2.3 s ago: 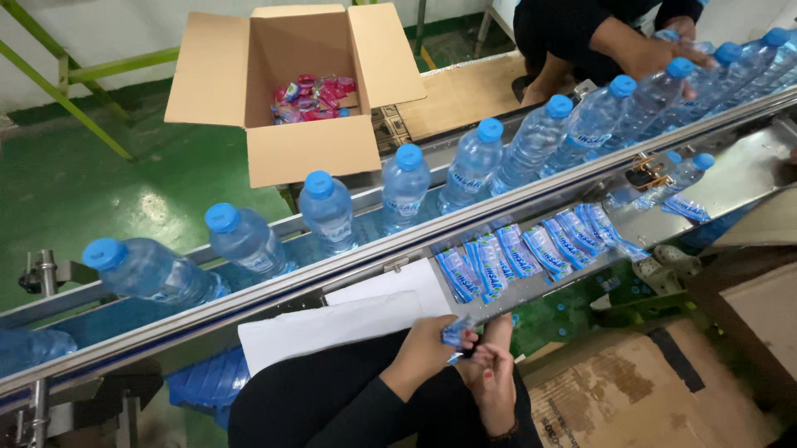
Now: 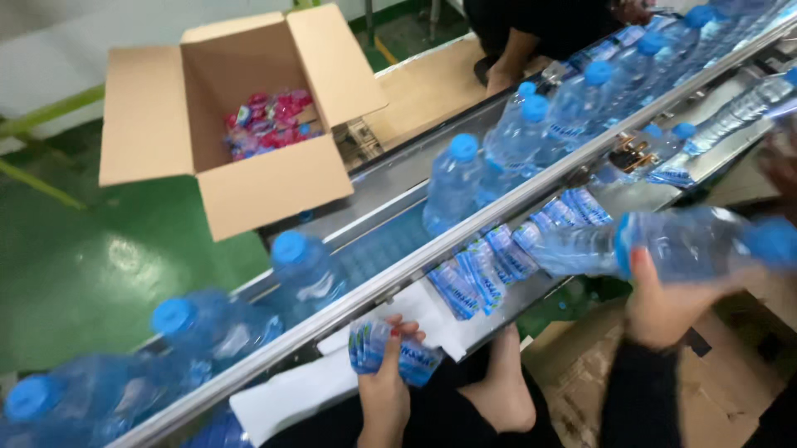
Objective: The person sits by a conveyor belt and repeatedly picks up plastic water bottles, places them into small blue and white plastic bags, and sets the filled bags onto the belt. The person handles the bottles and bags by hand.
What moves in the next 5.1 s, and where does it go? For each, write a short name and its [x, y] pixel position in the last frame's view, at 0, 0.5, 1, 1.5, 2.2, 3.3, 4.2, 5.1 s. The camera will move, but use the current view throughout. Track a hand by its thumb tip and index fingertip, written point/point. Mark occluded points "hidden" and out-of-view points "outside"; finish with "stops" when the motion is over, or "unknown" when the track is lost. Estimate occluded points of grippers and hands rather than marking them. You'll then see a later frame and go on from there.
bunch of blue and white plastic sleeves: [394, 352] [415, 350] [387, 366] [307, 422] [272, 439] [366, 371] [324, 368] [317, 372]
water bottle with blue cap: [700, 245] [684, 168] [613, 228] [613, 228] hidden hidden hidden hidden
blue and white plastic sleeve: hidden hidden [423, 367] [307, 240] [211, 305] [106, 405] hidden hidden
left hand: [391, 331]/[397, 316] [415, 334]/[424, 325] [410, 349]/[408, 348] [301, 403]/[304, 379] [263, 428]/[279, 390] [362, 350]/[369, 330] [343, 346]/[340, 345] [315, 350]/[321, 344]
right hand: [639, 251]/[724, 230] [662, 163]/[738, 161] [421, 382]/[423, 365] [350, 251]/[348, 242] [218, 330]/[232, 289] [452, 282]/[452, 291] [361, 370]/[362, 356] [295, 377]/[318, 296]

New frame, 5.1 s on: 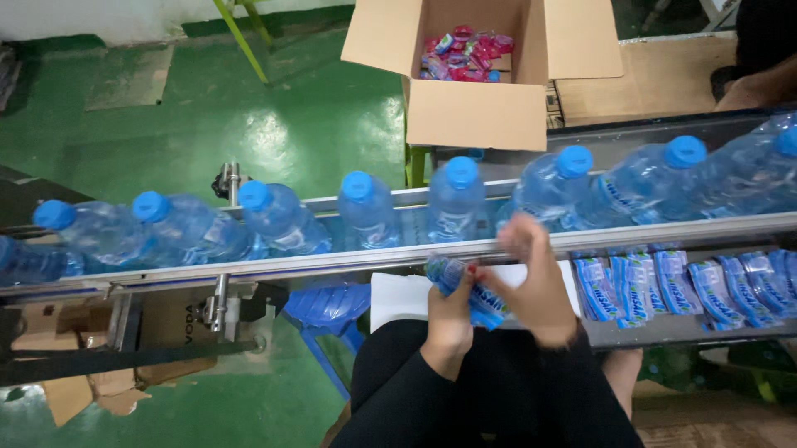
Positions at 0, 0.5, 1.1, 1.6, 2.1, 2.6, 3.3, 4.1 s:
bunch of blue and white plastic sleeves: [463, 289] [500, 300] [480, 288] [501, 298] [497, 294] [500, 296] [478, 281] [586, 290]
blue and white plastic sleeve: hidden hidden hidden [760, 182] [594, 166] [519, 193] [346, 222] hidden
left hand: [472, 270]/[475, 268] [503, 283]/[510, 269] [500, 275]/[500, 272] [506, 279]/[514, 269] [507, 276]/[515, 273] [511, 276]/[520, 269] [509, 268]/[503, 275] [597, 274]/[605, 268]
right hand: [477, 278]/[516, 223] [760, 226]/[746, 235] [569, 269]/[579, 254] [736, 196]/[721, 217] [610, 178]/[612, 177] [493, 204]/[554, 160] [495, 283]/[524, 249] [751, 155]/[791, 157]

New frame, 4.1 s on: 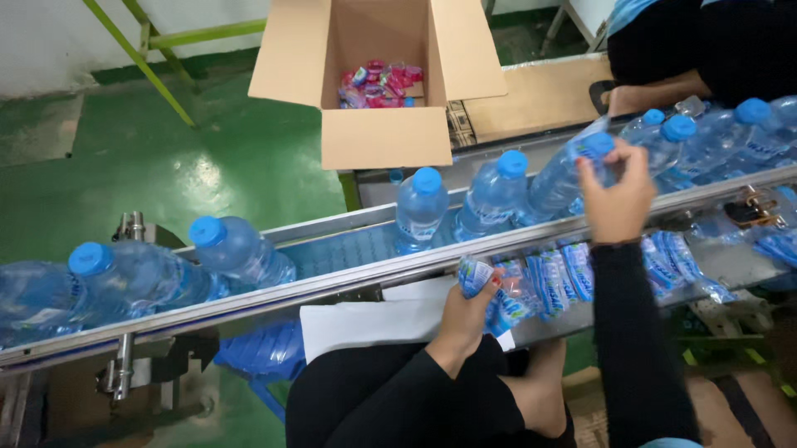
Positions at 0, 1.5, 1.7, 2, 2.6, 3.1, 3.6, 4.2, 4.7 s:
bunch of blue and white plastic sleeves: [489, 294] hidden hidden hidden [410, 287] [417, 304] [436, 310] [412, 301] [428, 308]
blue and white plastic sleeve: hidden hidden hidden hidden hidden [443, 306] [555, 135] [449, 205] [449, 205]

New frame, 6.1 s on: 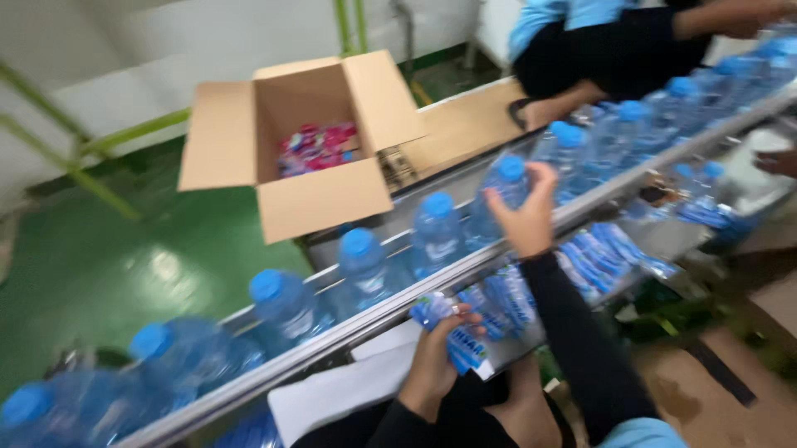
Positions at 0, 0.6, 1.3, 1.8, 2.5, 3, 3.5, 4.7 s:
bunch of blue and white plastic sleeves: [448, 329] [421, 327] [429, 333] [425, 328] [449, 323] [450, 326] [440, 333] [449, 337]
blue and white plastic sleeve: [504, 195] [442, 236] hidden hidden hidden hidden hidden hidden
blue and white plastic sleeve: hidden [450, 330] [453, 197] [410, 259] hidden hidden hidden hidden
blue and white plastic sleeve: hidden hidden hidden [451, 330] [542, 166] [499, 202] [455, 232] hidden
left hand: [464, 317]/[469, 306] [436, 312]/[435, 306] [427, 310]/[434, 295] [436, 312]/[436, 311] [440, 310]/[443, 300] [444, 310]/[448, 311] [445, 315]/[452, 303] [445, 316]/[457, 309]
right hand: [489, 192]/[528, 167] [450, 330]/[456, 323] [455, 209]/[471, 204] [452, 331]/[453, 321] [527, 170]/[560, 153] [481, 212]/[539, 159] [531, 268]/[535, 274] [603, 196]/[596, 209]

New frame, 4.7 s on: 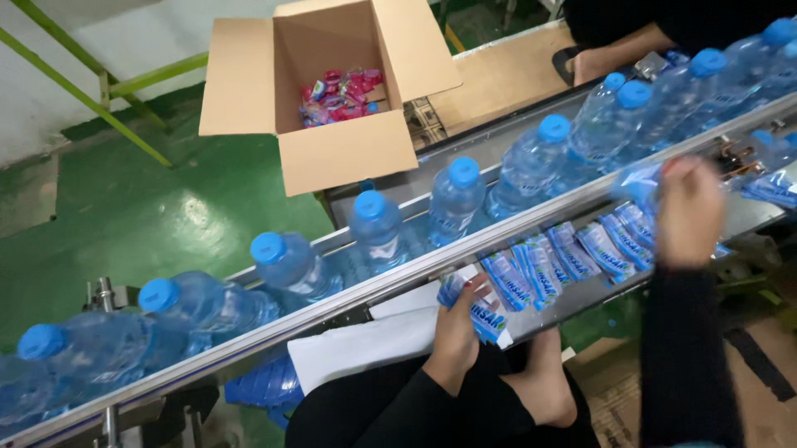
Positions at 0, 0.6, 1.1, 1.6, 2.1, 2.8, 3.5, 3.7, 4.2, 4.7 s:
bunch of blue and white plastic sleeves: [472, 306] [475, 309] [469, 306] [472, 308] [469, 308] [475, 312] [489, 321] [491, 327] [490, 319] [484, 314]
blue and white plastic sleeve: [639, 184] [621, 136] [558, 161] hidden hidden hidden hidden hidden hidden hidden
blue and white plastic sleeve: hidden hidden [538, 282] [761, 51] hidden hidden hidden hidden hidden hidden
small stack of blue and white plastic sleeves: [507, 281] [507, 281] [507, 281] [507, 281] [507, 281] [506, 284] [500, 327] [505, 338] [498, 328] [491, 326]
left hand: [470, 285]/[483, 278] [480, 283]/[488, 283] [481, 286]/[488, 281] [484, 288]/[498, 281] [486, 288]/[482, 279] [483, 285]/[477, 279] [496, 304]/[511, 295] [502, 300]/[504, 307] [502, 299]/[499, 294] [487, 291]/[497, 281]
right hand: [671, 169]/[659, 182] [596, 144]/[688, 111] [579, 284]/[570, 263] [751, 44]/[781, 53] [609, 217]/[623, 210] [525, 277]/[529, 275] [508, 339]/[521, 321] [518, 332]/[521, 322] [537, 325]/[534, 319] [635, 145]/[629, 136]

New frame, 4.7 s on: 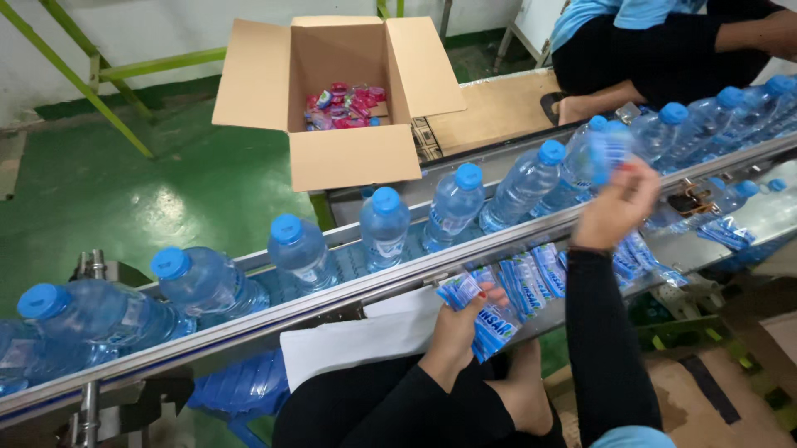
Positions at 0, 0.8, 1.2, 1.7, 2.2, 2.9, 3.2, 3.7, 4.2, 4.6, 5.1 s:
bunch of blue and white plastic sleeves: [478, 314] [465, 308] [475, 318] [485, 311] [488, 310] [474, 319] [486, 324] [491, 321] [494, 325] [488, 317] [447, 303]
blue and white plastic sleeve: hidden [490, 317] [563, 270] [592, 156] [543, 178] [469, 219] hidden hidden hidden hidden hidden
blue and white plastic sleeve: hidden hidden hidden hidden hidden [502, 324] [540, 294] [552, 157] [502, 197] [459, 218] [459, 218]
left hand: [483, 292]/[491, 285] [486, 292]/[479, 296] [492, 300]/[493, 308] [489, 290]/[496, 286] [495, 294]/[503, 293] [498, 304]/[494, 303] [500, 304]/[497, 299] [498, 304]/[502, 296] [495, 306]/[503, 299] [487, 302]/[486, 301] [469, 299]/[470, 298]
right hand: [623, 167]/[617, 160] [493, 325]/[497, 318] [595, 265]/[592, 261] [573, 158]/[621, 140] [517, 182]/[585, 144] [509, 327]/[509, 328] [570, 295]/[570, 294] [554, 160]/[589, 139] [486, 203]/[534, 165] [467, 236]/[495, 192] [415, 271]/[463, 209]

